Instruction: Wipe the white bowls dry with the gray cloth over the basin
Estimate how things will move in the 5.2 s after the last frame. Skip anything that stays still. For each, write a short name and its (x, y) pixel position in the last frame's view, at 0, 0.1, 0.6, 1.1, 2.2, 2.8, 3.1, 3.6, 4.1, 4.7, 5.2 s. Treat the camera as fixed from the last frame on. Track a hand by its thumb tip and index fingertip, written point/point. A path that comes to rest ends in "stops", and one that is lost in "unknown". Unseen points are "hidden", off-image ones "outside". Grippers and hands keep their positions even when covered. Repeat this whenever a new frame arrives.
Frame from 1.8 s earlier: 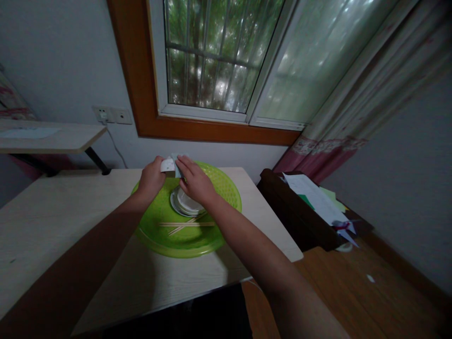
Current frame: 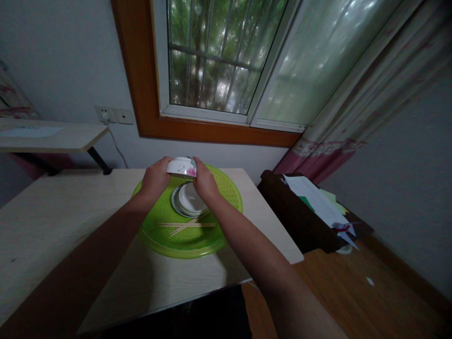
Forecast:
white bowl with pink flowers: (182, 167) (182, 168) (184, 167) (183, 168) (172, 168) (180, 166) (187, 165) (183, 166) (177, 167) (187, 174) (182, 174)
gray cloth: hidden hidden hidden (202, 164) (175, 168) hidden hidden hidden (176, 166) (193, 172) (204, 176)
left hand: (166, 171)/(174, 163) (167, 172)/(175, 163) (171, 171)/(171, 168) (171, 176)/(173, 168) (167, 169)/(170, 166) (166, 170)/(172, 163) (173, 172)/(178, 163) (168, 173)/(173, 167) (167, 172)/(173, 167) (176, 163)/(180, 167) (171, 161)/(176, 168)
right hand: (197, 175)/(193, 158) (199, 174)/(194, 158) (200, 174)/(196, 159) (199, 174)/(199, 159) (182, 181)/(174, 164) (195, 175)/(191, 165) (203, 172)/(197, 163) (199, 173)/(193, 160) (190, 174)/(176, 162) (199, 166)/(197, 169) (209, 159)/(207, 167)

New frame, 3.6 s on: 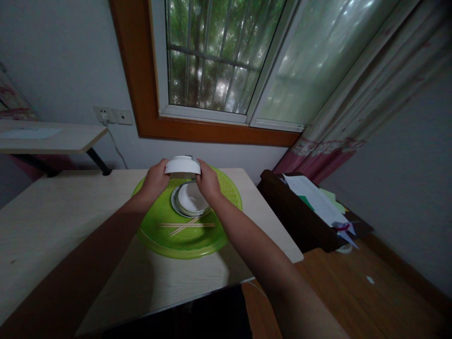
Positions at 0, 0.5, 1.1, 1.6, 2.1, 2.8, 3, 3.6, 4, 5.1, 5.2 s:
gray cloth: hidden (176, 166) (192, 172) (203, 176) (203, 170) (188, 175) (184, 171) (182, 174) (175, 178) (183, 171) (182, 174)
left hand: (168, 173)/(173, 168) (166, 173)/(172, 167) (175, 163)/(179, 168) (170, 162)/(175, 168) unknown
right hand: (199, 173)/(193, 160) (190, 174)/(175, 162) (198, 166)/(197, 170) (208, 159)/(206, 167) (213, 157)/(219, 159) (206, 168)/(204, 162) (199, 174)/(202, 168) (187, 174)/(186, 173) (176, 188)/(169, 183) (179, 192)/(184, 181) (179, 191)/(183, 185)

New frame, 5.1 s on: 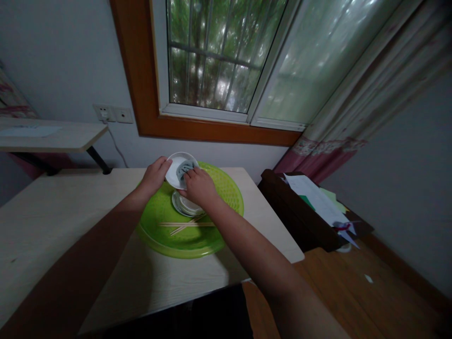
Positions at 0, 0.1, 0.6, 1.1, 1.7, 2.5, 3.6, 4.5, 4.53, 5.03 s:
gray cloth: (184, 170) (183, 173) (179, 171) (184, 171) (182, 174) (173, 180) (177, 180) (180, 171) (180, 170) (172, 176)
left hand: (171, 161)/(172, 167) (171, 160)/(171, 167) (172, 161)/(174, 167) (172, 161)/(175, 167) (174, 163)/(175, 169) (170, 161)/(171, 168) (169, 160)/(170, 167) (172, 162)/(174, 168) (172, 161)/(174, 167) (165, 157)/(169, 158)
right hand: (180, 191)/(185, 180) (180, 190)/(184, 184) (177, 196)/(170, 178) (179, 191)/(180, 174) (178, 194)/(175, 171) (179, 193)/(175, 185) (178, 191)/(184, 183) (175, 191)/(182, 170) (175, 190)/(183, 170) (173, 193)/(173, 182)

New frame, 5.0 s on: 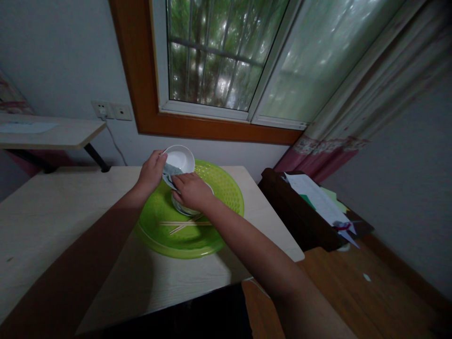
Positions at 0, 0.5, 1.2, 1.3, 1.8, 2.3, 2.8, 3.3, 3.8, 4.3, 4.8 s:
gray cloth: (172, 174) (176, 171) (178, 168) (179, 170) (177, 172) (181, 171) (174, 176) (170, 177) (198, 165) (201, 167) (202, 172)
left hand: (165, 155)/(168, 156) (166, 155)/(168, 153) (166, 156)/(169, 163) (166, 156)/(169, 163) (167, 157)/(166, 155) (164, 154)/(163, 160) (166, 156)/(161, 153) (160, 152)/(154, 153) (153, 148)/(153, 151) (161, 153)/(164, 152) (167, 157)/(170, 154)
right hand: (173, 192)/(173, 180) (175, 184)/(179, 179) (173, 191)/(182, 174) (178, 189)/(182, 179) (184, 184)/(182, 183) (186, 179)/(187, 179) (179, 190)/(176, 186) (176, 189)/(169, 183) (201, 168)/(199, 165) (191, 167)/(192, 160) (193, 179)/(189, 166)

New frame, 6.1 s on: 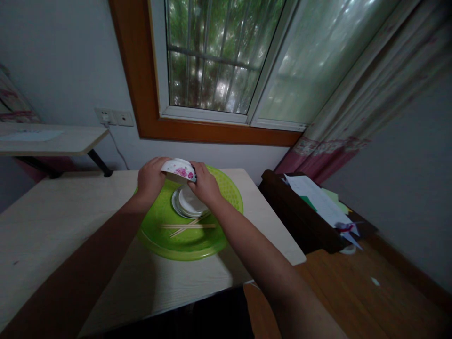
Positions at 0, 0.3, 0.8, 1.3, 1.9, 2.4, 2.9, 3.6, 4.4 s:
white bowl with pink flowers: (179, 170) (173, 172) (175, 175) (190, 175) (188, 177) (178, 181) (170, 172) stops
gray cloth: hidden (195, 174) (196, 185) (204, 177) (212, 167) (203, 170) (200, 169) (175, 174) (166, 178)
left hand: (164, 170)/(173, 163) (162, 168)/(169, 160) (167, 167)/(171, 155) (179, 174)/(182, 158) (176, 170)/(176, 159) (172, 160)/(175, 166) (156, 154)/(158, 162) (163, 159)/(165, 164) (160, 158)/(163, 164)
right hand: (190, 181)/(189, 163) (188, 173)/(185, 167) (192, 167)/(187, 177) (201, 163)/(198, 163) (206, 163)/(203, 164) (196, 166)/(193, 168) (201, 165)/(200, 163) (180, 184)/(169, 170) (171, 192)/(163, 181)

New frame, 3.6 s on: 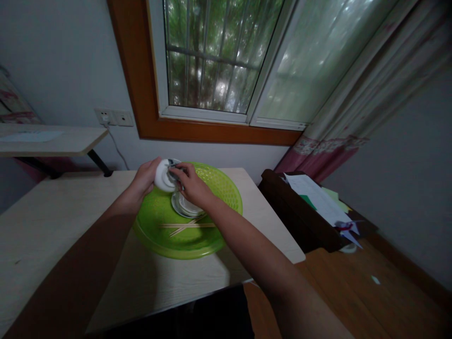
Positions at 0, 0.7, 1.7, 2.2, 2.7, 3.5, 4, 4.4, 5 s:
gray cloth: (174, 173) (165, 177) (175, 171) (167, 179) (177, 178) (176, 181) (179, 177) (169, 181) (172, 174)
right hand: (179, 184)/(168, 170) (171, 191)/(162, 180) (173, 185)/(174, 169) (171, 192)/(167, 178) (176, 187)/(176, 178) (176, 187)/(175, 182) (178, 181)/(178, 171) (173, 192)/(167, 180) (175, 185)/(170, 169)

